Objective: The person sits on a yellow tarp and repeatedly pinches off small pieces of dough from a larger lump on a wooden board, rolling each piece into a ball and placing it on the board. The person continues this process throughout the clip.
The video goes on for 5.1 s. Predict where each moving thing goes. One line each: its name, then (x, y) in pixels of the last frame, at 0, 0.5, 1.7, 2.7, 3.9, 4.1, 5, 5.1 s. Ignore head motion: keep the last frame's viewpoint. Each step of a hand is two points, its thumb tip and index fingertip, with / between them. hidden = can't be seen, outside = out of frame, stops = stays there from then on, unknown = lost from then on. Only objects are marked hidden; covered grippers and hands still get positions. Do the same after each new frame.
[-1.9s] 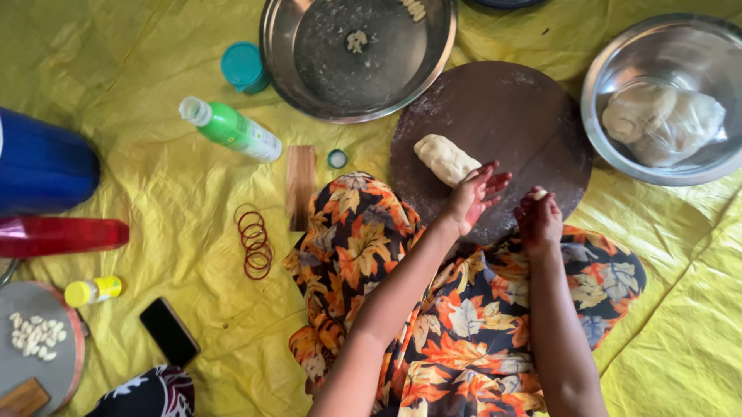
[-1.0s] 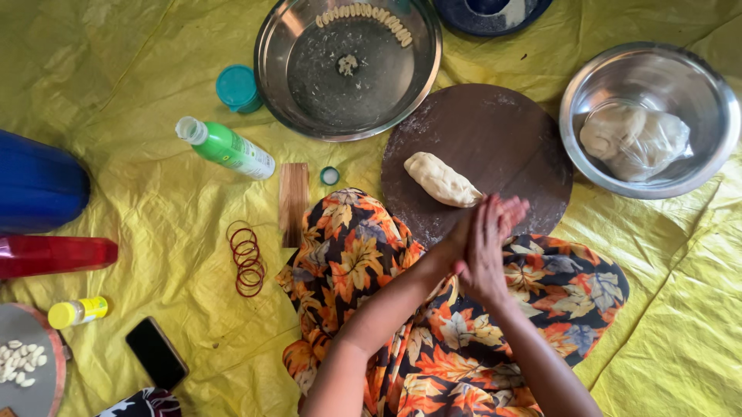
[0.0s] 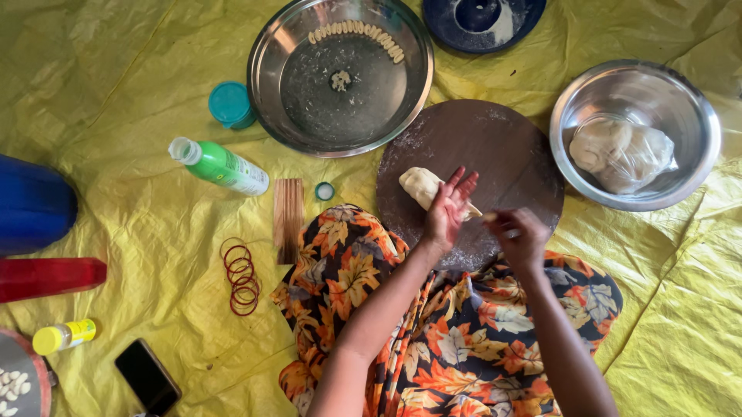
small dough ball: (489, 217) (539, 199) stops
left hand: (438, 182)/(463, 169) (461, 217)/(471, 197) (471, 210)/(472, 176) (507, 219)/(539, 212) (483, 237)/(519, 192) (516, 250)/(555, 225) (483, 217)/(497, 221) (482, 212)/(493, 215)
right hand: (490, 220)/(495, 214) (489, 210)/(498, 195) (494, 234)/(494, 221) (500, 259)/(531, 188) (472, 318)/(516, 246) (519, 269)/(579, 234) (539, 217)/(538, 202) (511, 227)/(510, 214)

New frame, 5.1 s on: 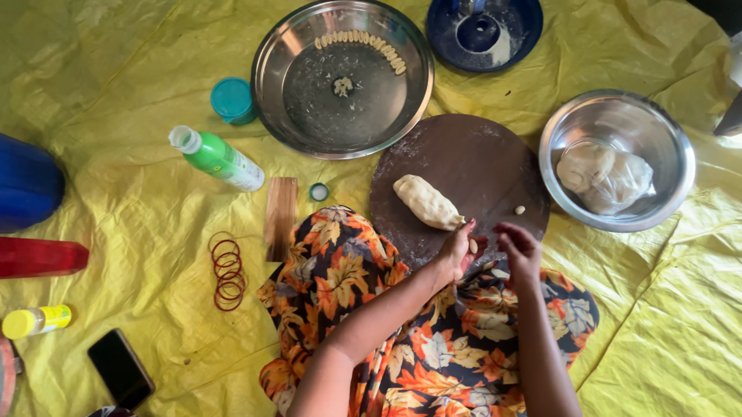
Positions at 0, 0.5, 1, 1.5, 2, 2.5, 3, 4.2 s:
small dough ball: (473, 246) (510, 230) (503, 223) (504, 230) (529, 216) stops
left hand: (472, 221)/(481, 225) (504, 199)/(489, 190) (459, 246)/(464, 194) (463, 245)/(462, 195) (463, 225)/(464, 197) (462, 237)/(464, 201) (474, 207)/(474, 193) (467, 202)/(480, 181)
right hand: (499, 234)/(498, 222) (500, 238)/(500, 225) (508, 232)/(495, 223) (499, 241)/(506, 236) (466, 231)/(471, 222) (462, 261)/(466, 280) (447, 265)/(458, 240) (466, 287)/(483, 230)

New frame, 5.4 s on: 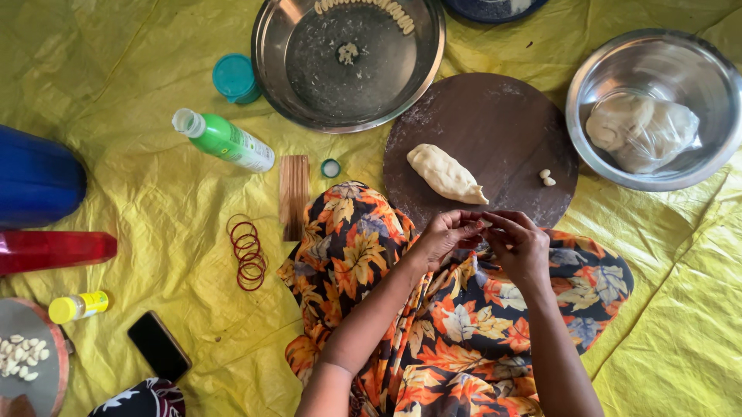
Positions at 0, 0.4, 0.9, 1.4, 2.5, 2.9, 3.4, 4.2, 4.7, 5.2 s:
small dough ball: hidden hidden (434, 205) (448, 217) hidden hidden (459, 223) hidden hidden (436, 211)
left hand: (478, 225)/(481, 220) (476, 237)/(473, 230) (432, 202)/(443, 196) (449, 203)/(464, 200) (478, 221)/(505, 202) (490, 222)/(506, 210) (450, 203)/(471, 204) (470, 229)/(471, 222) (460, 239)/(462, 233) (436, 209)/(445, 191)
right hand: (486, 233)/(484, 216) (482, 243)/(480, 234) (518, 227)/(518, 226) (483, 196)/(484, 187) (521, 213)/(533, 160) (505, 225)/(535, 167) (467, 235)/(465, 221) (475, 237)/(472, 224) (472, 244)/(475, 242) (488, 210)/(478, 185)

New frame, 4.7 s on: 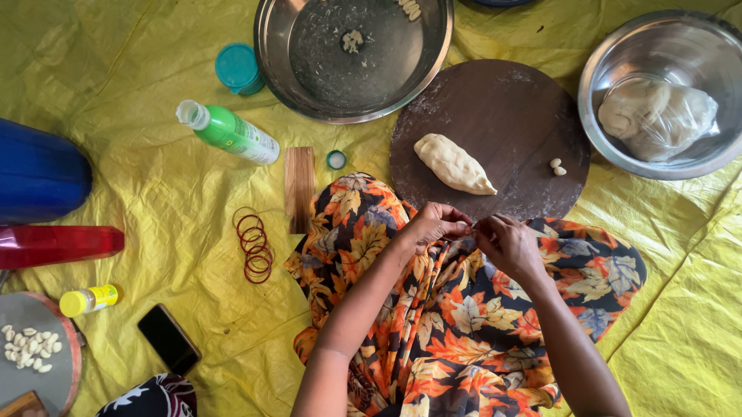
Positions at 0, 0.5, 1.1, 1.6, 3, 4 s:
small dough ball: hidden (441, 200) (481, 203) (520, 205) (491, 194) hidden
left hand: (466, 229)/(469, 222) (442, 198)/(451, 180) (485, 174)/(486, 158) (527, 192)/(525, 153) (480, 189)/(486, 184) (456, 217)/(456, 211)
right hand: (479, 234)/(482, 231) (495, 199)/(485, 173) (500, 212)/(486, 182) (540, 188)/(517, 182) (501, 199)/(503, 189) (461, 220)/(462, 212)

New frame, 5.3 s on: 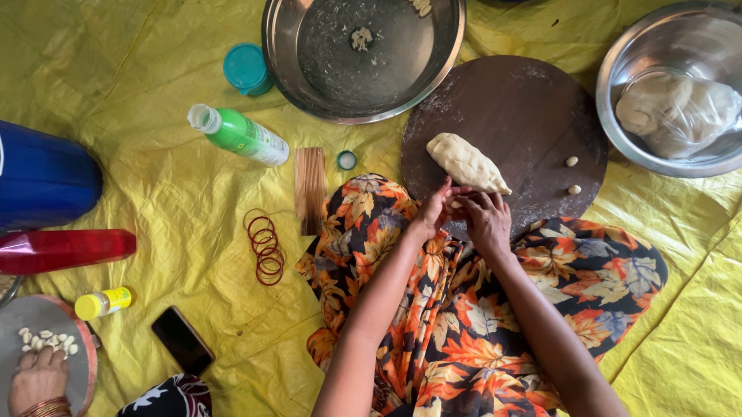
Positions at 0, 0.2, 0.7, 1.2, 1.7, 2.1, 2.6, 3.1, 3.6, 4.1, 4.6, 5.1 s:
small dough ball: (456, 204) (465, 214) (540, 179) (609, 147) (579, 150) (576, 136) (572, 117) stops
small dough piece: hidden hidden hidden hidden hidden hidden hidden hidden hidden (506, 213) (587, 173) (588, 175)
left hand: (448, 178)/(470, 191) (452, 180)/(484, 190) (493, 179)/(498, 164) (483, 202)/(493, 146) (479, 208)/(490, 149) (479, 208)/(489, 148) (480, 207)/(488, 146) (484, 207)/(489, 145) (493, 187)/(489, 142) (500, 183)/(487, 140) (572, 169)/(571, 149) (697, 415)/(718, 392)
right hand: (462, 214)/(458, 199) (463, 223)/(466, 205) (601, 170)/(606, 168) (602, 171)/(607, 146) (568, 163)/(577, 150) (572, 142)/(573, 128) (579, 146)/(573, 138) (564, 157)/(576, 146) (497, 191)/(509, 178) (504, 208)/(506, 221) (622, 184)/(581, 173) (619, 186)/(587, 173)

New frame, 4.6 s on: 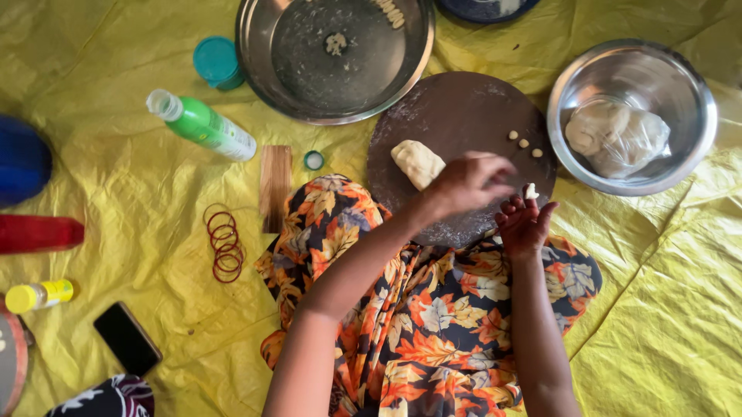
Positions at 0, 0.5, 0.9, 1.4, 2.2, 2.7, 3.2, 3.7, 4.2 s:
small dough piece: (530, 192) (531, 194) (497, 195) (484, 199) (488, 190) (460, 185) (460, 197) (459, 212) hidden
left hand: (517, 190)/(516, 171) outside/(635, 401) outside outside (536, 340)/(540, 337) (460, 160)/(494, 163) (470, 187)/(479, 179) (477, 162)/(474, 122) (408, 191)/(444, 189)
right hand: (559, 203)/(525, 192) (556, 206)/(530, 193) (518, 197)/(496, 201) (495, 200)/(488, 200) (497, 194)/(491, 190) (462, 196)/(478, 187) (492, 170)/(490, 160) (447, 218)/(456, 185) (426, 193)/(441, 174)

